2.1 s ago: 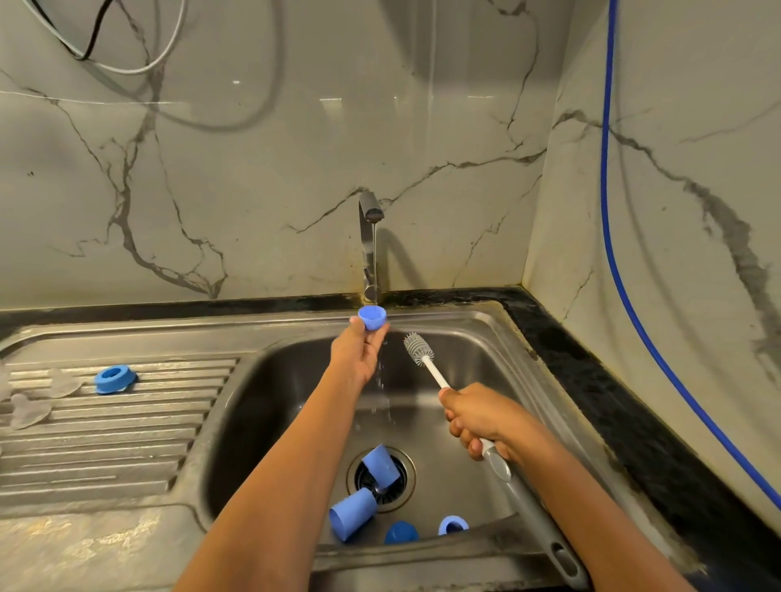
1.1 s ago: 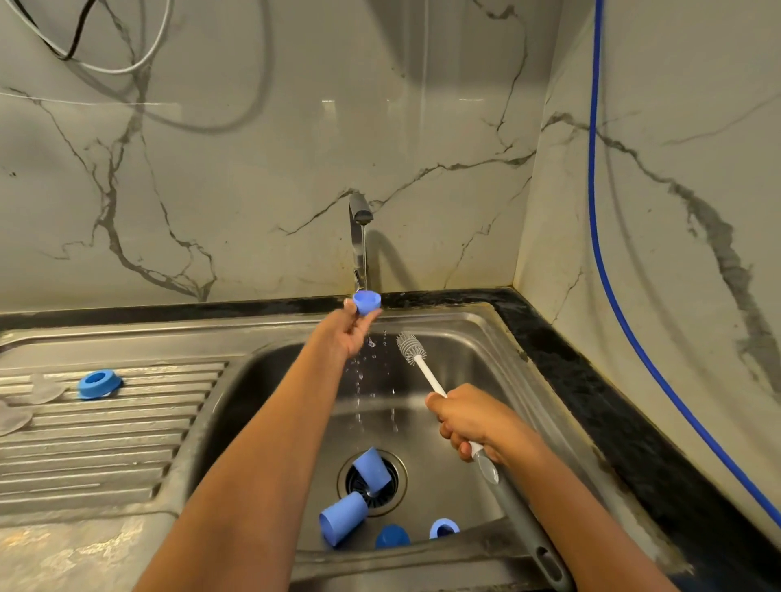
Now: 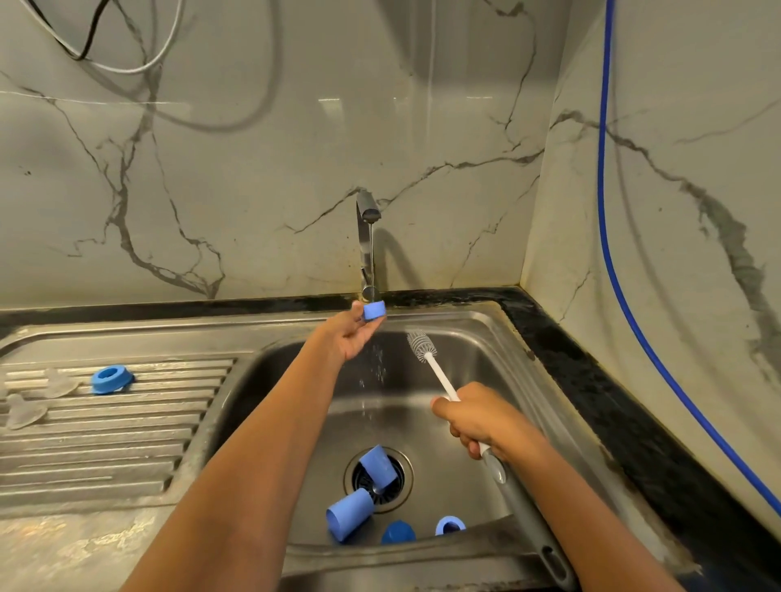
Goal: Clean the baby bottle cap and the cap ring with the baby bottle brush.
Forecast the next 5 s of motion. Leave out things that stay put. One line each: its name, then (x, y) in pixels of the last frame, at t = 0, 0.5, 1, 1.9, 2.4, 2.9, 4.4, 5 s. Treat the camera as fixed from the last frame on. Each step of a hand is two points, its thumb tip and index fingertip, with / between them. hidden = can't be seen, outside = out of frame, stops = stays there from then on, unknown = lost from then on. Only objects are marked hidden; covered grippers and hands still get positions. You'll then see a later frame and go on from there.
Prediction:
grey and white bottle brush: (484, 449) (485, 450) (484, 449) (476, 452) (418, 445) (328, 442) (492, 424) (489, 427)
periwinkle blue cap ring: (373, 310) (373, 318) (380, 321) (349, 338) (259, 342) (72, 400) (79, 410) (79, 410)
periwinkle blue cap ring: (450, 527) (450, 527) (450, 527) (450, 527) (450, 527) (450, 527) (450, 527) (418, 427)
left hand: (360, 305)/(373, 309) (364, 319)/(375, 322) (373, 306)/(375, 323) (365, 354)/(358, 331) (288, 347)/(264, 331) (111, 398)/(77, 391) (440, 517)/(454, 482) (425, 438)/(424, 422)
right hand: (436, 403)/(442, 420) (437, 405)/(442, 421) (436, 404)/(442, 421) (421, 412)/(430, 425) (365, 411)/(379, 425) (274, 414)/(286, 426) (457, 406)/(464, 417) (451, 409)/(460, 419)

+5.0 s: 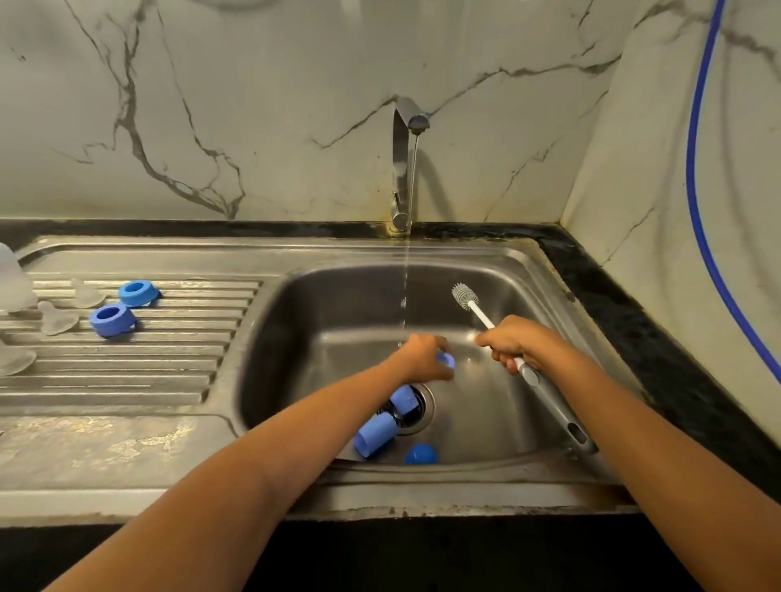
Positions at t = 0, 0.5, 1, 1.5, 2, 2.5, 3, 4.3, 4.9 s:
grey and white bottle brush: (521, 365) (519, 390) (519, 397) (513, 403) (506, 412) (481, 395) (504, 386) (526, 355) (529, 355)
periwinkle blue cap ring: (445, 360) (402, 255) (416, 274) (411, 298) (398, 307) (382, 306) (388, 294) (426, 296) (412, 289)
left hand: (452, 371)/(450, 356) (395, 239)/(403, 259) (404, 250)/(417, 273) (407, 287)/(416, 290) (401, 297)/(403, 292) (375, 291)/(383, 289) (384, 283)/(389, 278) (422, 286)/(429, 283) (410, 279)/(415, 280)
right hand: (482, 345)/(491, 355) (469, 354)/(477, 367) (468, 344)/(466, 361) (466, 338)/(469, 370) (452, 349)/(458, 379) (432, 346)/(436, 371) (449, 338)/(460, 369) (479, 312)/(493, 344) (480, 316)/(497, 347)

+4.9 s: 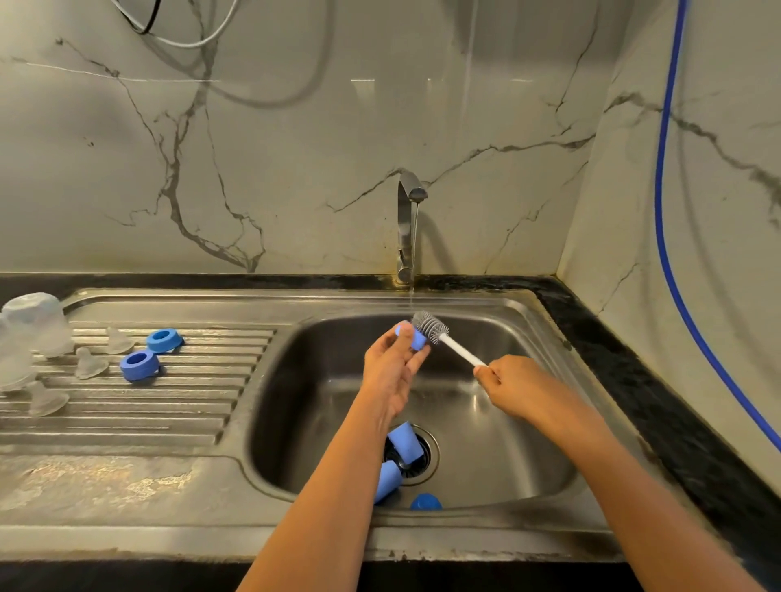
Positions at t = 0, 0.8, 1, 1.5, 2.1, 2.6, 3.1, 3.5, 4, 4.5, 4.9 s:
grey and white bottle brush: (525, 400) (511, 401) (506, 406) (504, 403) (503, 408) (506, 400) (514, 400) (502, 404) (501, 400) (510, 400) (505, 405)
periwinkle blue cap ring: (414, 337) (423, 334) (397, 335) (405, 338) (393, 332) (408, 335) (420, 333) (405, 333) (409, 338) (428, 342) (401, 342)
left hand: (412, 328)/(417, 329) (416, 326)/(426, 332) (390, 325)/(407, 330) (399, 319)/(422, 330) (382, 326)/(403, 331) (407, 318)/(432, 338) (412, 327)/(436, 340) (398, 333)/(415, 335) (411, 319)/(431, 331) (418, 329)/(436, 338) (408, 321)/(418, 333)
right hand: (478, 363)/(494, 392) (470, 356)/(481, 392) (463, 369)/(476, 403) (463, 364)/(477, 399) (459, 373)/(474, 407) (467, 359)/(480, 394) (472, 363)/(484, 394) (462, 366)/(475, 400) (462, 359)/(477, 394) (473, 359)/(483, 390) (464, 367)/(479, 400)

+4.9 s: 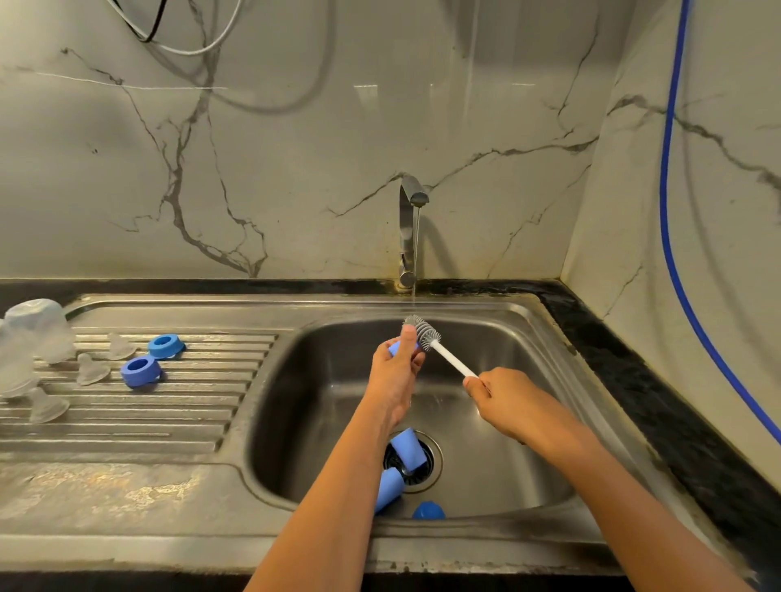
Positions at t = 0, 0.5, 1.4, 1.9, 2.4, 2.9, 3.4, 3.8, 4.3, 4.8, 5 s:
grey and white bottle brush: (509, 411) (507, 412) (511, 417) (512, 416) (516, 415) (512, 416) (511, 424) (522, 424) (527, 418) (530, 414) (532, 406)
periwinkle blue cap ring: (403, 348) (416, 341) (421, 339) (429, 333) (432, 337) (429, 335) (424, 338) (449, 347) (412, 298) (407, 303) (415, 314)
left hand: (410, 326)/(420, 338) (422, 335)/(414, 327) (436, 340)/(426, 324) (425, 333)/(420, 322) (423, 336)/(427, 320) (435, 337)/(429, 322) (436, 340)/(427, 323) (456, 352)/(453, 332) (420, 293)/(415, 300) (393, 290)/(418, 309) (407, 297)/(425, 319)
right hand: (467, 372)/(483, 406) (472, 366)/(482, 402) (474, 368)/(476, 397) (475, 361)/(479, 393) (478, 363)/(481, 393) (474, 363)/(478, 394) (472, 367)/(473, 396) (482, 364)/(483, 392) (496, 363)/(493, 392) (488, 361)/(495, 394) (484, 359)/(498, 392)

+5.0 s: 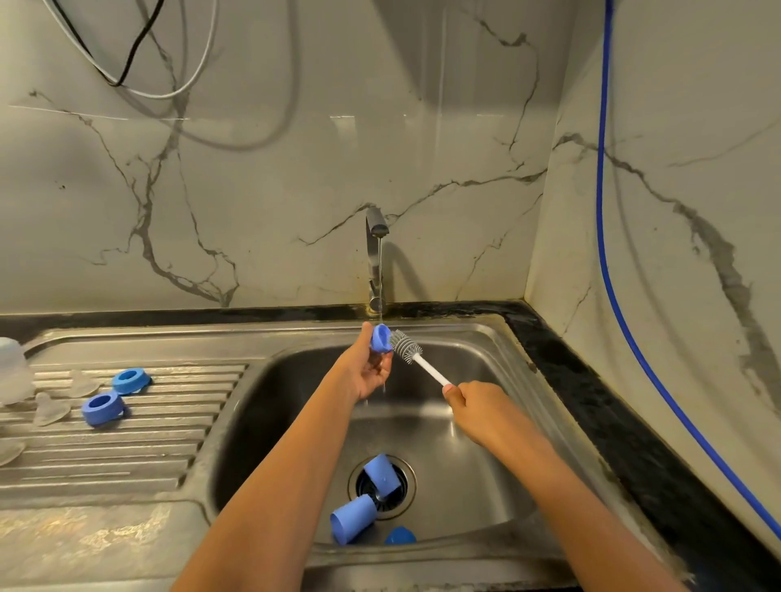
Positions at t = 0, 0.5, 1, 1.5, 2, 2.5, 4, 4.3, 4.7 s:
grey and white bottle brush: (492, 425) (486, 437) (490, 443) (468, 427) (472, 409) (472, 408) (477, 435) (472, 441) (474, 442)
periwinkle blue cap ring: (382, 338) (363, 371) (359, 376) (346, 379) (347, 375) (347, 376) (352, 375) (355, 376) (360, 377)
left hand: (374, 323)/(392, 343) (357, 351)/(366, 372) (345, 367)/(362, 380) (330, 372)/(348, 383) (327, 368)/(348, 376) (327, 360)/(357, 373) (347, 361)/(355, 376) (348, 363)/(357, 377) (355, 364)/(362, 380)
right hand: (446, 381)/(459, 412) (420, 399)/(439, 430) (418, 405)/(443, 436) (400, 401)/(422, 422) (404, 386)/(425, 394) (406, 379)/(426, 398) (408, 402)/(431, 430) (412, 408)/(433, 433) (419, 408)/(441, 437)

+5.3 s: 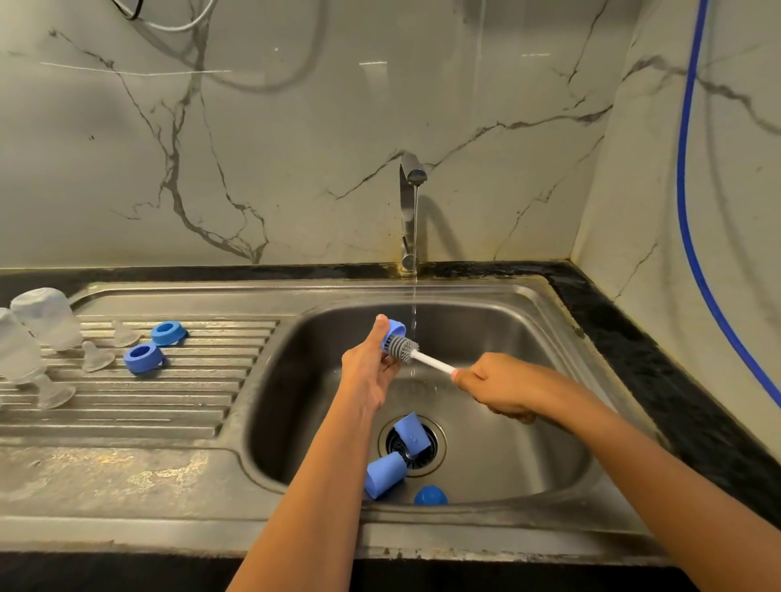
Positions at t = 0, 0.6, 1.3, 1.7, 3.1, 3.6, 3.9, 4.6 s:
grey and white bottle brush: (515, 398) (514, 387) (508, 408) (513, 396) (493, 412) (496, 424) stops
periwinkle blue cap ring: (393, 334) (387, 334) (389, 328) (393, 326) (397, 313) (391, 330) (387, 328) (392, 333)
left hand: (387, 320)/(394, 336) (385, 320)/(393, 335) (387, 315)/(390, 330) (391, 316)/(391, 329) (391, 306)/(422, 311) (390, 309)/(397, 334) (384, 313)/(395, 334) (390, 318)/(399, 339)
right hand: (455, 369)/(483, 396) (455, 353)/(480, 386) (449, 368)/(470, 397) (457, 356)/(479, 390) (429, 346)/(462, 370) (435, 371)/(448, 406) (434, 371)/(456, 399) (447, 380)/(463, 412)

